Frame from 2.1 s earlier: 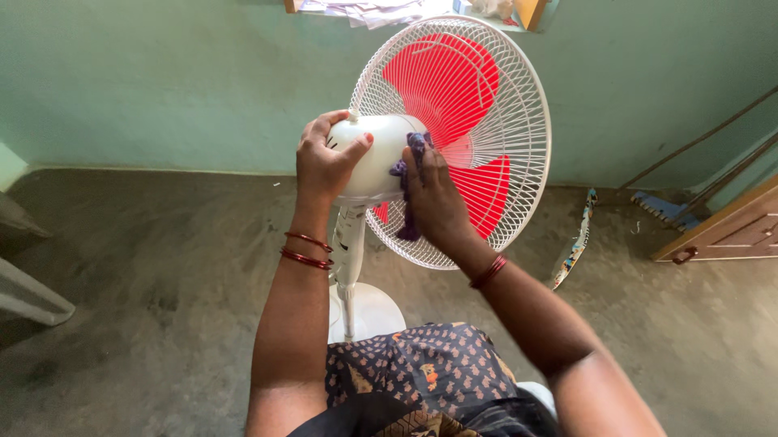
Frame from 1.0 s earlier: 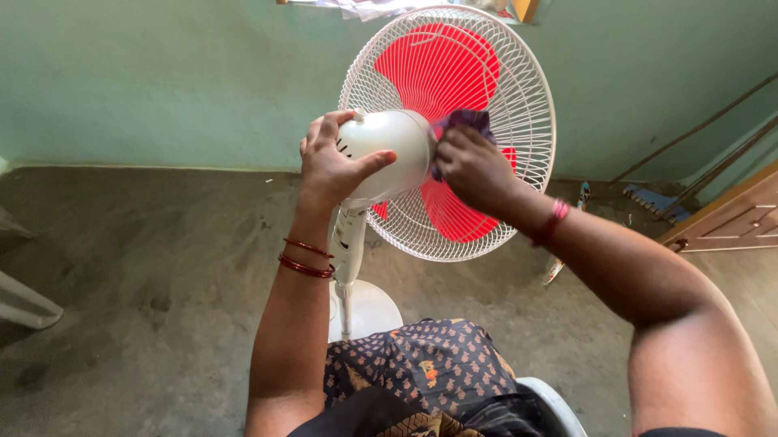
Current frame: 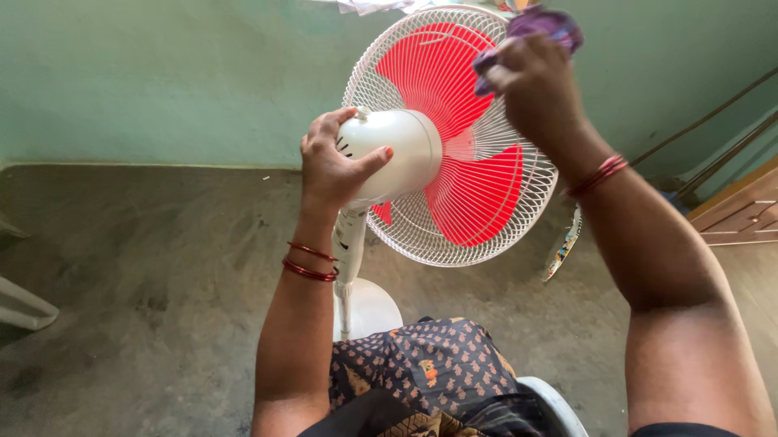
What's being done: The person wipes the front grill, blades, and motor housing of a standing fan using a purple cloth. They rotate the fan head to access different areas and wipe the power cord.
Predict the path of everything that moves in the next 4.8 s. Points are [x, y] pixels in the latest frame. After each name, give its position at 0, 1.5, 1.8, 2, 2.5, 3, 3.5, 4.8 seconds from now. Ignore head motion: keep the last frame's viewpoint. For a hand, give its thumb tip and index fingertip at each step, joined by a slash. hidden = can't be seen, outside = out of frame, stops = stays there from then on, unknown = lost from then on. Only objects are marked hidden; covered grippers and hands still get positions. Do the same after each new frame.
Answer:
purple cloth: [532, 34] [479, 43] [488, 36] [490, 43] [581, 65] [455, 157] [457, 148] [430, 178]
right hand: [488, 75]/[485, 86] [430, 89]/[441, 98] [440, 85]/[444, 85] [438, 97]/[442, 83] [542, 92]/[537, 67] [431, 193]/[426, 172] [481, 150]/[483, 125] [439, 180]/[432, 158]

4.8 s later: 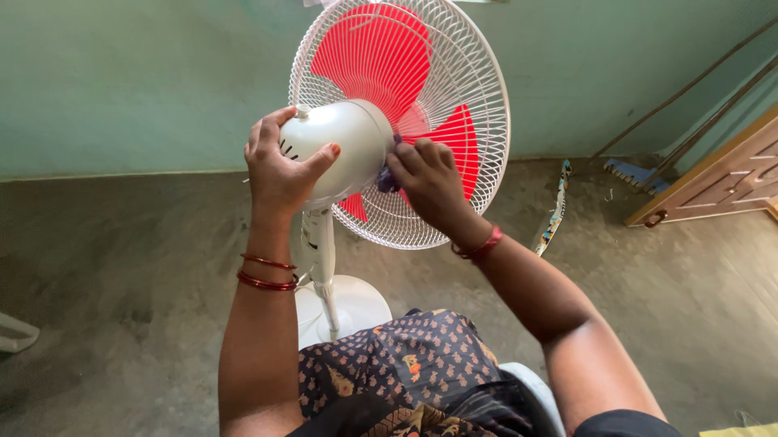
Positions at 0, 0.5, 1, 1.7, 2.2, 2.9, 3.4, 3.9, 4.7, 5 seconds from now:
purple cloth: [391, 174] [467, 170] [420, 166] [393, 157] [496, 148] [437, 56] [399, 116] [396, 6] [396, 32] [359, 75]
right hand: [401, 175]/[391, 154] [480, 176]/[472, 161] [423, 168]/[426, 161] [396, 158]/[404, 156] [495, 150]/[499, 140] [438, 76]/[452, 46] [409, 129]/[403, 109] [408, 20]/outside [414, 55]/[401, 37] [376, 89]/[365, 75]

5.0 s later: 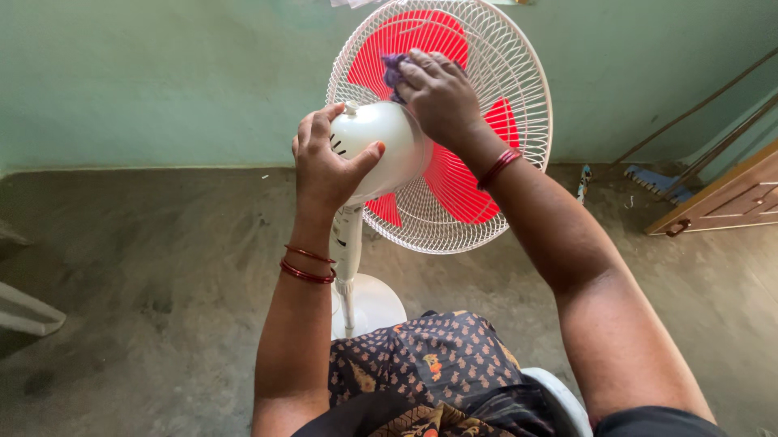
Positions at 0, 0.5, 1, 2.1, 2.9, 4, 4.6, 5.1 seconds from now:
purple cloth: [395, 73] [405, 19] [467, 9] [510, 53] [540, 96] [534, 90] [496, 95] [538, 85]
right hand: [410, 87]/[400, 74] [409, 62]/[408, 47] [481, 7]/[472, 4] [496, 62]/[522, 30] [538, 122]/[533, 92] [530, 106]/[527, 100] [501, 97]/[508, 98] [532, 101]/[542, 87]

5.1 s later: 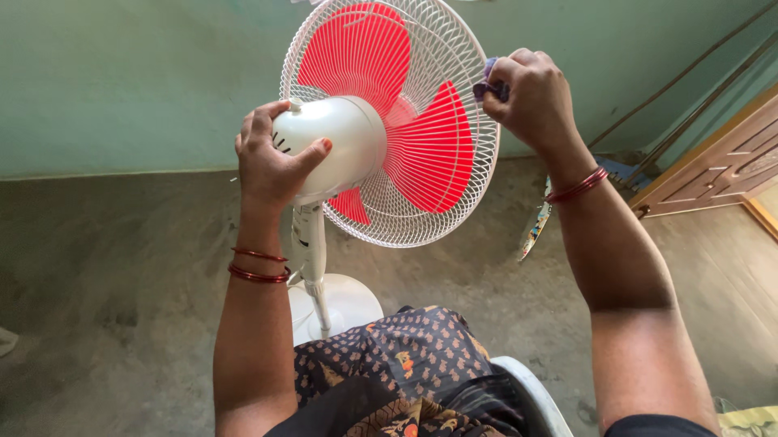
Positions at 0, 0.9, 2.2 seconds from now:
purple cloth: [490, 80] [457, 87] [496, 111]
right hand: [485, 95]/[494, 82] [461, 93]/[464, 86] [495, 129]/[489, 114]

